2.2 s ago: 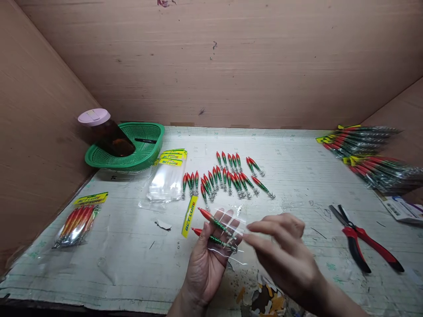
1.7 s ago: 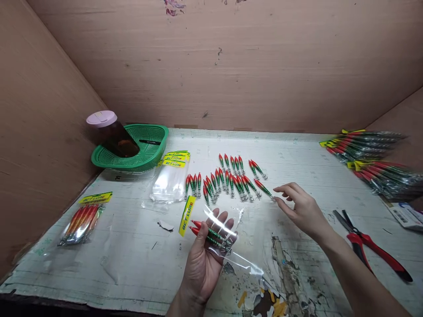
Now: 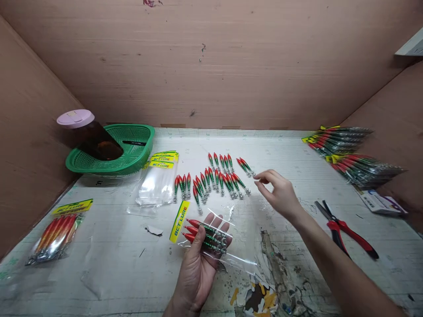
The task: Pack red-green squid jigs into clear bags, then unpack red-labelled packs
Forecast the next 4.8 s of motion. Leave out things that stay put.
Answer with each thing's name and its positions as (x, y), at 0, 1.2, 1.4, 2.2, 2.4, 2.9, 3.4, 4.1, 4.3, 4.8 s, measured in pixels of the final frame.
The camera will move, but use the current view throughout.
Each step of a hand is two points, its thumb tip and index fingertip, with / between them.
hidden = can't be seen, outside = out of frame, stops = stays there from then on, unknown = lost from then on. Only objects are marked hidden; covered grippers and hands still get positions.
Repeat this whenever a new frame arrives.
clear bag with yellow header: (205, 236) (210, 238) (209, 238) (210, 237) (213, 239) (215, 240) (228, 233) stops
red-green squid jig: (242, 184) (215, 227) (214, 225) hidden hidden hidden hidden hidden hidden hidden
red-green squid jig: hidden (239, 183) (239, 183) (238, 222) (238, 236) (224, 228) (238, 226) hidden hidden hidden
left hand: (205, 227)/(210, 216) (209, 229)/(216, 220) (208, 229)/(215, 221) (208, 228)/(215, 221) (212, 231)/(217, 223) (216, 232)/(221, 227) (233, 231)/(234, 228) (226, 271)/(208, 237) (226, 270)/(208, 239) (220, 280)/(225, 262)
right hand: (257, 184)/(253, 183) (249, 250)/(238, 252) (250, 225)/(246, 227) unknown

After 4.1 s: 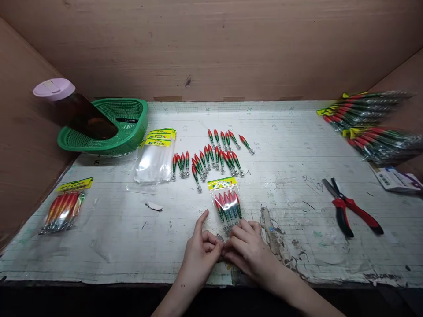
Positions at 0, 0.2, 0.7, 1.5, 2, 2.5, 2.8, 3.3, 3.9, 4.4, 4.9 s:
red and black pliers: (346, 204) (346, 204) (346, 204) (346, 204) (346, 204) (346, 204) (346, 204) (346, 204) (341, 203) (311, 226) (260, 240)
left hand: (224, 242)/(207, 213) (224, 241)/(207, 214) (218, 249)/(223, 234) (216, 249)/(227, 251) (215, 235)/(219, 242) (224, 248)/(228, 235) (225, 249)/(227, 235) (224, 248)/(228, 239) (221, 249)/(227, 253) (225, 251)/(229, 251) (224, 247)/(230, 246)
right hand: (226, 246)/(230, 251) (232, 251)/(235, 257) (300, 232)/(287, 221) (255, 251)/(253, 258) (250, 234)/(247, 240) (235, 258)/(233, 236) (240, 255)/(236, 236) (244, 252)/(237, 241) (332, 207)/(345, 204) (308, 237)/(307, 232) (272, 243)/(265, 247)

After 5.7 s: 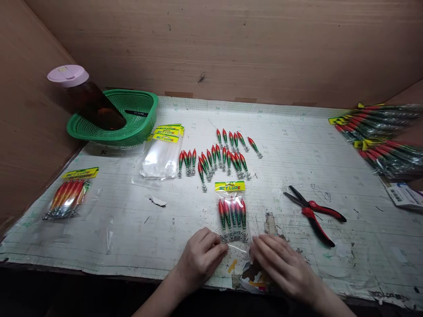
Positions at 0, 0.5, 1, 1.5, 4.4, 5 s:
clear bag with yellow header: hidden hidden hidden hidden (160, 155) (169, 185)
left hand: (225, 248)/(228, 249) (220, 244)/(225, 250) (219, 241)/(224, 250) (219, 235)/(221, 242) (146, 150)/(145, 151) (172, 178)/(165, 176)
right hand: (271, 257)/(254, 248) (254, 250)/(248, 253) (258, 248)/(254, 254) (255, 238)/(254, 246) (269, 194)/(266, 191) (258, 179)/(252, 176)

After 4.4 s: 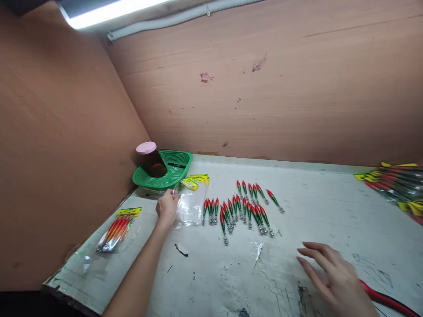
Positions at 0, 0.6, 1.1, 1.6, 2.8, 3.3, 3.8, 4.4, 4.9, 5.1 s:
clear bag with yellow header: (188, 201) (195, 232) (219, 240) (218, 236) (224, 230) (237, 251) (239, 245) (223, 268) (210, 262) (216, 260)
red-green squid jig: (266, 218) (272, 218) (246, 268) (241, 286) (235, 245) (235, 246) (229, 245) (218, 272) (206, 265) (211, 263)
red-green squid jig: hidden hidden hidden hidden (257, 216) (257, 216) (257, 216) (257, 216) (269, 220) (288, 278)
left hand: (178, 196)/(177, 197) (198, 225)/(193, 222) (223, 239)/(219, 233) (224, 241)/(218, 235) (251, 273)/(238, 234) (275, 297)/(248, 247) (275, 297)/(232, 244) (218, 251)/(221, 241) (201, 242)/(210, 233) (206, 240)/(217, 232)
right hand: (298, 259)/(294, 254) (282, 237)/(275, 232) (258, 314)/(247, 305) outside (274, 284)/(246, 265) (256, 279)/(242, 263) (272, 286)/(269, 273) (263, 261)/(261, 248) (280, 240)/(274, 233) outside/(314, 312)

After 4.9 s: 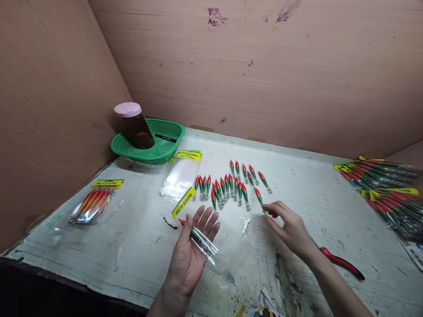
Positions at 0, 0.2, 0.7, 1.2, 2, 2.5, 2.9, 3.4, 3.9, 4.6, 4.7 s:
clear bag with yellow header: (200, 234) (206, 232) (216, 236) (216, 237) (213, 240) (219, 240) (221, 240) (212, 239) (218, 240) (216, 242) (214, 242)
red-green squid jig: (197, 237) (201, 235) (212, 242) (211, 242) (207, 242) hidden hidden hidden hidden hidden hidden
red-green squid jig: (260, 199) (283, 251) (225, 244) (223, 244) (212, 237) hidden hidden hidden hidden hidden hidden
red-green squid jig: (245, 173) (245, 173) (245, 173) (245, 173) (260, 190) (250, 263) (229, 237) (214, 232) hidden hidden hidden
red-green squid jig: (245, 195) (245, 195) (245, 195) (245, 195) (245, 195) (245, 195) (245, 195) (246, 193) (252, 268) (221, 231) (217, 231)
left hand: (191, 216)/(202, 208) (197, 214)/(208, 208) (209, 217)/(224, 216) (207, 218)/(224, 218) (211, 224)/(217, 220) (216, 221)/(226, 222) (219, 224)/(230, 226) (210, 224)/(215, 221) (217, 225)/(223, 222) (214, 227)/(220, 223) (211, 227)/(217, 221)
right hand: (268, 217)/(263, 211) (321, 309)/(303, 280) (264, 281)/(240, 266) (259, 294)/(238, 265) (261, 204)/(258, 203) (267, 297)/(253, 287) (267, 277)/(246, 263) (251, 207)/(248, 206) (270, 303)/(258, 292) (254, 232)/(253, 234) (249, 204)/(247, 199)

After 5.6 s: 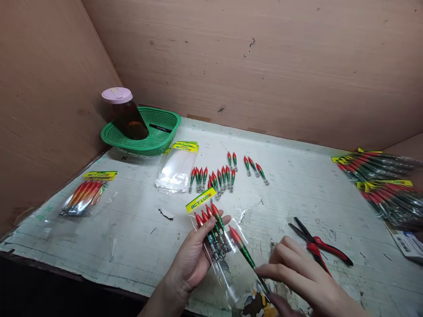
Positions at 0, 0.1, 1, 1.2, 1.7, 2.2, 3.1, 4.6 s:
clear bag with yellow header: (215, 233) (217, 234) (221, 236) (223, 237) (242, 238) (243, 236) (243, 229) (244, 230)
red-green squid jig: (237, 225) (236, 237) (236, 228) (238, 228) (257, 235) hidden hidden hidden
left hand: (215, 219)/(219, 213) (216, 220)/(221, 215) (222, 223)/(225, 219) (225, 223)/(226, 219) (251, 234)/(249, 230) (247, 278)/(222, 221) (234, 252)/(223, 230) (234, 254)/(221, 229)

